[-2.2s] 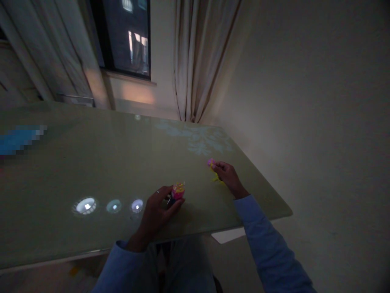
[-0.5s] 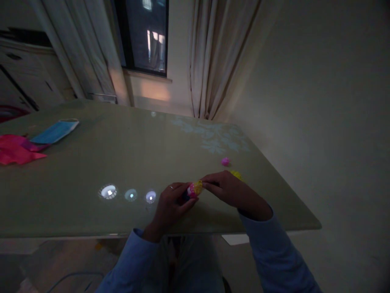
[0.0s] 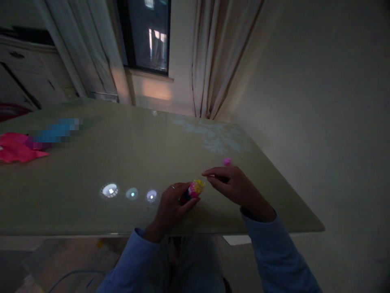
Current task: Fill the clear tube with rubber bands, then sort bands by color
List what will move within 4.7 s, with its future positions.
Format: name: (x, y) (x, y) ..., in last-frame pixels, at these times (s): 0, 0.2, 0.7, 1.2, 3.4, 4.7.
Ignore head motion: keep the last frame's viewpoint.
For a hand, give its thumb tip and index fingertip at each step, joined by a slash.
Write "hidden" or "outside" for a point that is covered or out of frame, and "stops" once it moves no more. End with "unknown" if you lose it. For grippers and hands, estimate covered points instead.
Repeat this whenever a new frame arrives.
clear tube of colored rubber bands: (192, 191) (191, 193) (190, 194) (190, 192) hidden (226, 200)
small bunch of yellow rubber bands: (199, 185) (198, 186) (198, 190) (194, 191) hidden hidden
left hand: (197, 198)/(194, 185) (196, 198)/(194, 185) (197, 199)/(194, 186) (195, 196)/(193, 184) (227, 178)/(231, 170) (229, 175)/(230, 177)
right hand: (209, 179)/(201, 177) (210, 188)/(196, 181) (208, 192)/(193, 189) (199, 190)/(189, 192) unknown

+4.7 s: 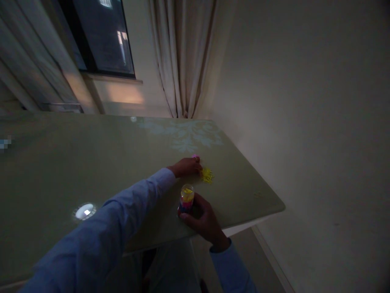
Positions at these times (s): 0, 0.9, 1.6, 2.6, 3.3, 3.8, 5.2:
clear tube of colored rubber bands: (186, 200) (192, 195) (155, 195) (143, 202) stops
small bunch of yellow rubber bands: (202, 173) (191, 167) (146, 179) (134, 193) (138, 192) (138, 194) (146, 188)
left hand: (198, 172)/(200, 174) (190, 167)/(189, 171) (146, 178)/(145, 186) (126, 194)/(131, 202) (131, 194)/(130, 201) (137, 191)/(137, 193) (132, 184)/(141, 185)
right hand: (181, 217)/(184, 200) (185, 207)/(188, 197) (151, 206)/(154, 190) (137, 214)/(141, 195) (140, 214)/(145, 198) stops

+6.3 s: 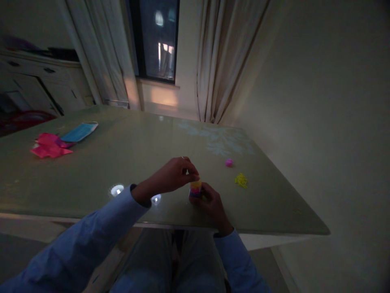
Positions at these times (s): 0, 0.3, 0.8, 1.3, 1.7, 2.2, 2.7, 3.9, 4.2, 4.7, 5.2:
clear tube of colored rubber bands: (195, 190) (195, 190) (195, 192) (195, 191) (197, 190) (198, 186) (203, 189) (201, 186) (200, 185) (194, 179) (193, 178)
small bunch of yellow rubber bands: hidden hidden hidden hidden hidden hidden hidden (244, 176) (242, 175) (216, 167) (199, 166)
left hand: (197, 177)/(198, 178) (196, 176)/(197, 181) (197, 203)/(196, 194) (193, 188)/(198, 185) (199, 186)/(199, 168) (201, 187)/(197, 176) (206, 192)/(203, 180) (205, 187)/(201, 178) (204, 184)/(200, 174) (200, 181)/(196, 171) (199, 181)/(195, 171)
right hand: (191, 199)/(193, 189) (191, 199)/(193, 188) (191, 202)/(193, 192) (191, 201)/(194, 192) (192, 199)/(194, 188) (209, 196)/(211, 177) (242, 186)/(241, 176) (245, 176)/(244, 177) (245, 174)/(244, 176) (217, 169)/(216, 171) (200, 168)/(198, 169)

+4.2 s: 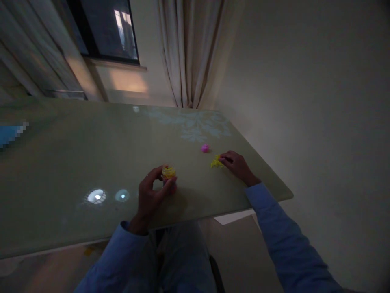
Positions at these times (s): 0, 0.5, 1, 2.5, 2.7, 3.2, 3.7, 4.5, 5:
clear tube of colored rubber bands: (169, 179) (161, 174) (160, 174) (162, 177) (164, 176) (163, 175) (190, 173) (210, 183) (210, 186)
small bunch of yellow rubber bands: (217, 160) (184, 157) (163, 160) hidden (165, 173) hidden hidden hidden hidden
left hand: (173, 177)/(168, 167) (169, 175)/(163, 165) (167, 176)/(162, 165) (171, 179)/(166, 167) (170, 178)/(164, 167) (163, 175)/(160, 165) (168, 181)/(168, 174) (209, 163)/(210, 165) (205, 164)/(212, 159)
right hand: (219, 158)/(219, 159) (184, 160)/(184, 161) (163, 162)/(163, 163) (169, 169)/(169, 165) (166, 169)/(169, 163) (166, 190)/(164, 168) (185, 182)/(188, 172) (206, 193)/(207, 184) (207, 197)/(209, 187)

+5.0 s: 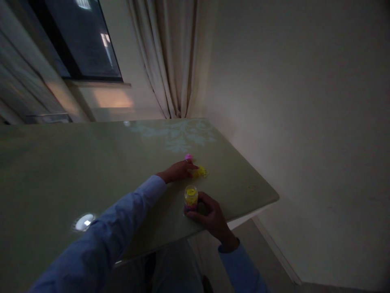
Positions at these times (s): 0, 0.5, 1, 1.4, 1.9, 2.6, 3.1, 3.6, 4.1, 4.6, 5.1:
clear tube of colored rubber bands: (191, 201) (190, 202) (191, 199) (190, 199) (174, 187) (159, 191) (158, 198) stops
small bunch of yellow rubber bands: hidden (200, 171) (199, 169) (194, 165) (156, 171) (148, 182) (153, 191) (147, 189) (152, 186) (157, 187) hidden
left hand: (191, 175)/(198, 168) (196, 172)/(199, 174) (196, 168)/(196, 170) (191, 165)/(189, 168) (155, 170)/(159, 174) (145, 182)/(147, 184) (148, 188)/(150, 193) (143, 189)/(144, 199) (141, 195)/(151, 184) (150, 193)/(156, 189) (153, 197)/(157, 188)
right hand: (187, 215)/(191, 201) (187, 215)/(190, 203) (188, 212)/(191, 198) (187, 211)/(189, 198) (170, 198)/(174, 184) (157, 202)/(160, 187) (156, 204)/(157, 196) (154, 207)/(155, 196) (155, 206)/(156, 195) (155, 206)/(157, 195) (154, 206)/(158, 198)

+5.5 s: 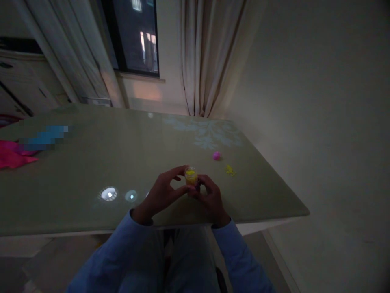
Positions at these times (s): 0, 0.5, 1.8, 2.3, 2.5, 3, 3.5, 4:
clear tube of colored rubber bands: (193, 181) (175, 176) (187, 178) stops
left hand: (193, 186)/(190, 169) (178, 173)/(174, 165) (188, 180)/(184, 169) stops
right hand: (189, 192)/(192, 180) (202, 181)/(201, 174) (228, 176)/(232, 168) (228, 170)/(230, 165) (233, 176)/(231, 164) (227, 171)/(227, 166) (223, 166)/(226, 170) (223, 172)/(223, 169)

